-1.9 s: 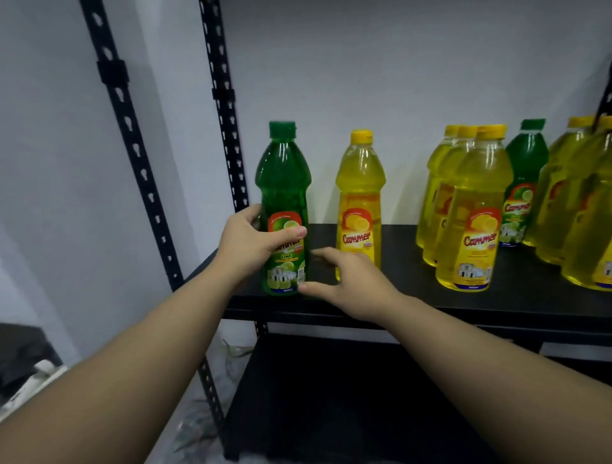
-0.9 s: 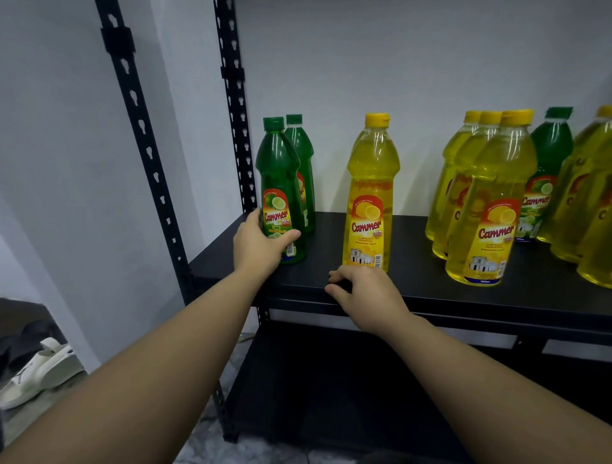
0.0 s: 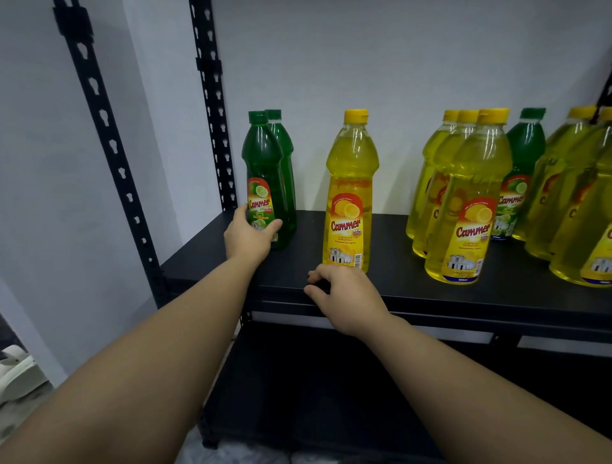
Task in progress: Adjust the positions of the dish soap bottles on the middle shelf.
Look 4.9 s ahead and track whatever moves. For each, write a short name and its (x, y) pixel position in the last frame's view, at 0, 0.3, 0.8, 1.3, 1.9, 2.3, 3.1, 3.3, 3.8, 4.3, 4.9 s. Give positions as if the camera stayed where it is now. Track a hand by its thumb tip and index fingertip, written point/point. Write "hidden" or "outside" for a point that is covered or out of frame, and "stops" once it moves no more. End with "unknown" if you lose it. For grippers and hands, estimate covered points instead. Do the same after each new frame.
green dish soap bottle: (517, 175) (517, 175) (517, 175) (517, 175) (517, 175) (511, 171) (502, 175) (522, 186) (594, 225) (440, 234) (243, 186)
left hand: (279, 220)/(248, 207) (285, 247)/(263, 233) (399, 299)/(386, 286) (465, 299)/(417, 271) (463, 295)/(414, 269) (465, 295)/(415, 273) (466, 295)/(416, 268) (466, 294)/(416, 267) (514, 271)/(449, 233) (470, 247)/(416, 212) (275, 193)/(241, 173)
right hand: (306, 285)/(307, 279) (314, 286)/(310, 278) (415, 303)/(410, 290) (510, 272)/(513, 270) (474, 237)/(508, 226) (474, 224)/(510, 217) (471, 220)/(506, 217) (483, 237)/(524, 230) (525, 290)/(567, 277) (406, 327)/(426, 280) (336, 289)/(349, 268)

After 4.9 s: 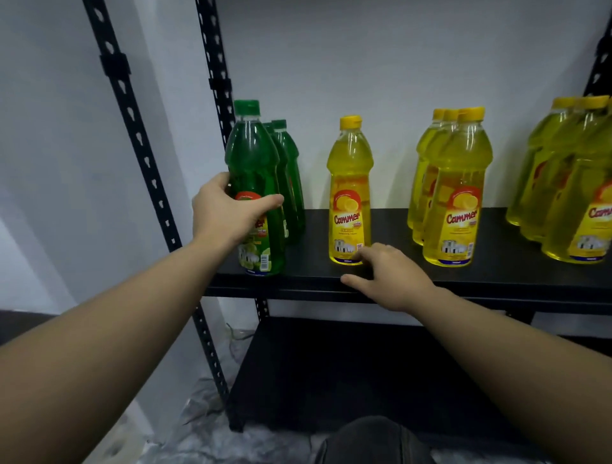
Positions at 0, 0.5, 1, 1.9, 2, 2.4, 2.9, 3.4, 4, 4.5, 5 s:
yellow dish soap bottle: (588, 187) (588, 187) (588, 187) (588, 187) (588, 187) (588, 187) (588, 187) (588, 187) (594, 183) (596, 181) (602, 183)
yellow dish soap bottle: (535, 164) (535, 164) (535, 164) (535, 164) (535, 164) (535, 164) (535, 164) (535, 164) (535, 164) (535, 164) (549, 163)
left hand: (282, 193)/(253, 178) (285, 196)/(242, 191) (285, 219)/(244, 201) (286, 215)/(244, 198) (287, 215)/(245, 199) (288, 218)/(245, 199) (319, 249)/(309, 248) (451, 282)/(444, 277) (528, 266)/(522, 266) (539, 243)/(510, 218) (552, 233)/(542, 224)
right hand: (340, 276)/(352, 257) (347, 274)/(359, 265) (348, 278)/(359, 263) (348, 278)/(359, 264) (348, 278)/(359, 264) (348, 279)/(358, 264) (376, 278)/(382, 273) (497, 277)/(505, 280) (557, 246)/outside (556, 242)/(609, 234) (561, 243)/outside

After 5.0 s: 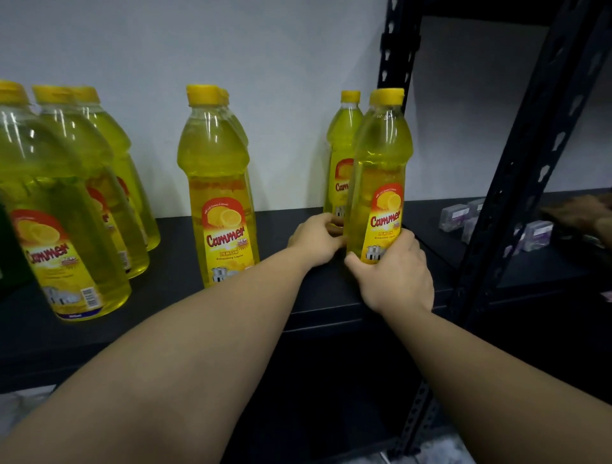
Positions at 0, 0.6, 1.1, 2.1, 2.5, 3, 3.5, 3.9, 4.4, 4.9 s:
yellow dish soap bottle: (379, 184) (380, 179) (382, 182) (346, 181) (340, 178) (340, 177) (342, 175) (341, 176) (336, 175) (333, 174)
yellow dish soap bottle: (345, 173) (345, 173) (345, 173) (345, 173) (385, 172) (396, 174) (396, 180) (386, 185) (373, 186) (370, 186)
yellow dish soap bottle: (342, 161) (344, 160) (331, 163) (317, 163) stops
left hand: (351, 237)/(345, 226) (352, 216)/(327, 199) (338, 223)/(308, 206) (354, 228)/(321, 210) (344, 225)/(314, 210) (346, 223)/(315, 208) (342, 227)/(314, 207) (342, 226)/(315, 207) (338, 225)/(316, 205) (335, 222)/(311, 206)
right hand: (347, 252)/(393, 240) (347, 252)/(391, 240) (348, 251)/(392, 240) (380, 231)/(396, 234) (358, 233)/(394, 217) (370, 238)/(410, 227) (356, 246)/(406, 233) (351, 257)/(398, 236) (339, 263)/(384, 239) (347, 261)/(376, 239)

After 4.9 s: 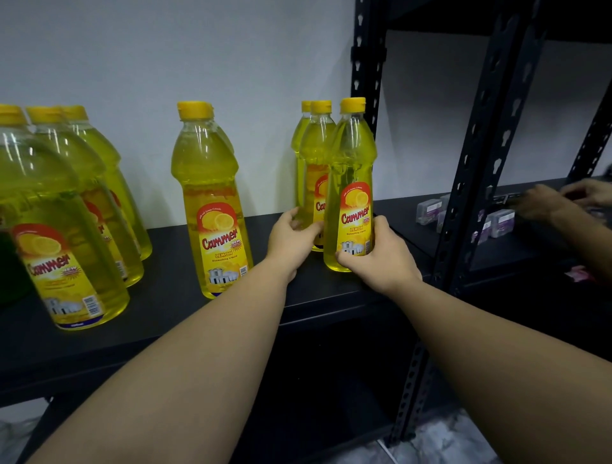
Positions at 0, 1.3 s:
left hand: (321, 221)/(297, 208) (335, 246)/(304, 229)

